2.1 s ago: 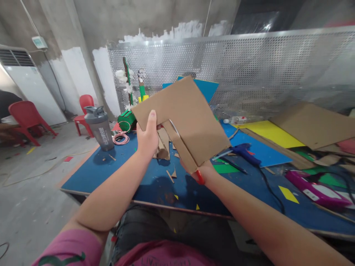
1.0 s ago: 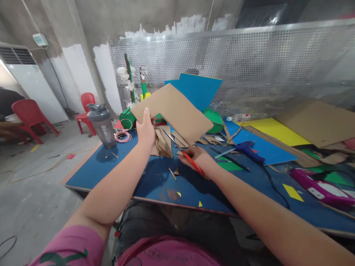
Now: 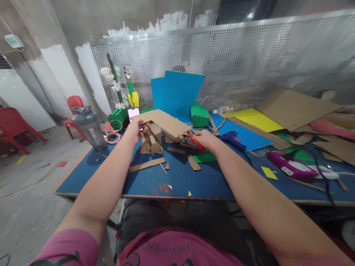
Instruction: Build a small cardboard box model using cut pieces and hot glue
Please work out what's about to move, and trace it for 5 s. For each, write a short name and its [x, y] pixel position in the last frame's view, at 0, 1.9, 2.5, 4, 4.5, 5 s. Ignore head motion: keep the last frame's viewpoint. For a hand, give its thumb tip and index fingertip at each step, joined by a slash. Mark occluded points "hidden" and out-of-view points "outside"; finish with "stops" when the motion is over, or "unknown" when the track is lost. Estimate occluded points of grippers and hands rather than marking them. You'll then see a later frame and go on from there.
L-shaped brown cardboard sheet: [165, 122] [174, 123] stops
scissors with red and yellow handles: [192, 138] [180, 146] stops
narrow cardboard strip: [147, 165] [155, 151] [170, 124] [178, 127] [171, 120] [173, 122]
hexagonal cardboard box model: [151, 140] hidden [162, 122] [169, 128] [165, 124] [168, 127]
right hand: [185, 138]/[191, 144] [171, 154]/[170, 151] [174, 136]/[172, 127] [178, 135]/[170, 129] [186, 129]/[174, 121] [187, 129]/[176, 122]

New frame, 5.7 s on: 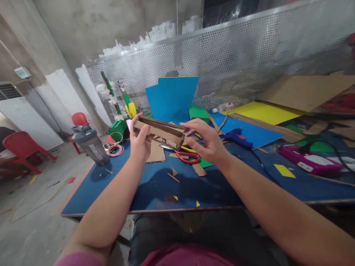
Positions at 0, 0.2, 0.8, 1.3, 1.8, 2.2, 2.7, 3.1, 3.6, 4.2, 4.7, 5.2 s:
narrow cardboard strip: [163, 124] [162, 125] [167, 132] [165, 133] [167, 135] [158, 137] [170, 121] [176, 133] stops
hexagonal cardboard box model: [160, 132] [159, 131] [165, 141] [164, 143] [162, 143] [157, 145] [159, 136] [164, 140] [164, 142] stops
left hand: [147, 124]/[142, 116] [145, 123]/[142, 116] [152, 124]/[159, 124] [152, 125]/[159, 124] [150, 125]/[156, 122] [147, 128]/[151, 118] [154, 131]/[145, 115] [174, 150]/[161, 121] [177, 154]/[163, 122] [180, 159]/[166, 125] [181, 159]/[170, 126] [180, 158]/[170, 127]
right hand: [185, 140]/[177, 127] [179, 149]/[175, 131] [178, 149]/[173, 138] [175, 153]/[168, 144] [173, 158]/[167, 148] [171, 159]/[167, 159] [184, 133]/[185, 129] [181, 140]/[181, 135] [181, 139]/[182, 135] stops

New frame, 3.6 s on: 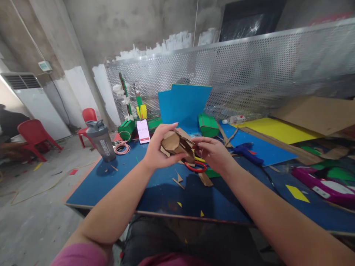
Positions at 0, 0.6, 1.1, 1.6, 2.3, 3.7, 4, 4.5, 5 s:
narrow cardboard strip: [186, 139] [185, 138] [186, 139] [187, 138] [176, 130] [177, 135] [176, 133] [176, 130] [189, 127]
hexagonal cardboard box model: [177, 145] [175, 146] [176, 147] [177, 147] [173, 137] [173, 143] [174, 141] [175, 138] [186, 139]
left hand: [188, 159]/[179, 126] [191, 164]/[182, 129] [192, 164]/[186, 131] [192, 163]/[186, 131] [165, 131]/[159, 119] [160, 127]/[163, 126] [160, 127]/[163, 125] [158, 124]/[161, 119] [180, 156]/[174, 124]
right hand: [192, 144]/[192, 141] [193, 142]/[191, 139] [194, 143]/[192, 140] [193, 143]/[192, 140] [196, 140]/[194, 139] [190, 149]/[185, 144] [179, 158]/[187, 141] [183, 152]/[193, 137] [200, 145]/[200, 127]

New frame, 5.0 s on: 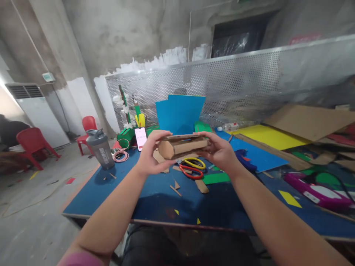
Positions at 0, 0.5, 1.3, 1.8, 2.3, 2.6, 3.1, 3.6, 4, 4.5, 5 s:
narrow cardboard strip: [184, 137] [185, 147] [188, 145] [188, 137] [182, 134] [184, 135] [187, 147] [185, 149] [182, 147] [191, 137] [187, 146]
hexagonal cardboard box model: [182, 147] [184, 159] [186, 161] [184, 147] [182, 141] [184, 143] [178, 156] [177, 155] [175, 152] [169, 147] [176, 151]
left hand: [176, 164]/[170, 134] [188, 184]/[185, 152] [193, 179]/[185, 155] [179, 161]/[171, 141] [170, 150]/[165, 134] [172, 152]/[168, 135] [187, 168]/[184, 147] [186, 169]/[188, 145] [172, 151]/[171, 133] [166, 148]/[165, 130] [181, 162]/[183, 140]
right hand: [195, 153]/[195, 136] [193, 158]/[190, 143] [190, 156]/[189, 141] [195, 151]/[199, 135] [196, 149]/[200, 133] [196, 149]/[199, 135] [191, 155]/[184, 143] [192, 156]/[187, 156] [190, 160]/[188, 158] [195, 148]/[193, 141] [192, 152]/[185, 146]

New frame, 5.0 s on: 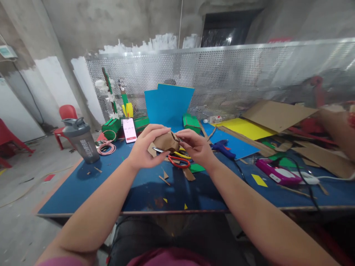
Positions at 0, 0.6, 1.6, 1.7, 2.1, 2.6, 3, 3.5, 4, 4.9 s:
narrow cardboard strip: [176, 137] [176, 139] [174, 139] [174, 139] [172, 139] [171, 137] [167, 131] [166, 131] [164, 132] [177, 117]
hexagonal cardboard box model: [165, 142] [165, 144] [161, 139] [161, 139] [162, 137] [163, 138] [163, 134] [164, 135] [162, 134] [158, 134]
left hand: [170, 153]/[172, 130] [171, 156]/[173, 135] [177, 150]/[160, 131] [176, 150]/[160, 131] [173, 145]/[161, 127] [168, 145]/[158, 129] [150, 126]/[144, 122] [147, 123]/[145, 125] [144, 127]/[139, 123] [146, 120]/[140, 121]
right hand: [180, 142]/[174, 138] [180, 144]/[174, 140] [177, 144]/[171, 137] [178, 144]/[171, 137] [179, 142]/[171, 135] [177, 143]/[171, 137] [177, 141]/[180, 133] [177, 138]/[180, 132] [182, 137]/[184, 135] [179, 135]/[184, 137]

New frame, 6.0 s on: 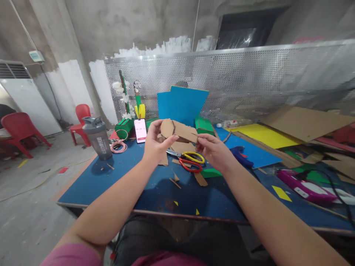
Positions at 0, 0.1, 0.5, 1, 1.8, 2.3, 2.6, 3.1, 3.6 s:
narrow cardboard strip: [185, 133] [187, 137] [189, 139] [188, 139] [181, 127] [182, 131] [180, 134] [180, 142] [179, 142]
hexagonal cardboard box model: [173, 130] [175, 132] [177, 135] [178, 135] [180, 132] [181, 137] [181, 141] [183, 149] [181, 148]
left hand: [179, 135]/[166, 123] [182, 141]/[167, 124] [188, 147]/[170, 126] [185, 143]/[173, 123] [161, 120]/[163, 119] [163, 122]/[166, 129] [164, 125]/[170, 133] [170, 135]/[179, 143] [167, 132]/[178, 140]
right hand: [196, 139]/[198, 137] [195, 139]/[196, 138] [196, 138]/[196, 137] [194, 140]/[197, 137] [202, 131]/[203, 126] [204, 130]/[199, 132] [201, 140]/[195, 137] [198, 143]/[191, 143] [196, 145]/[191, 147]

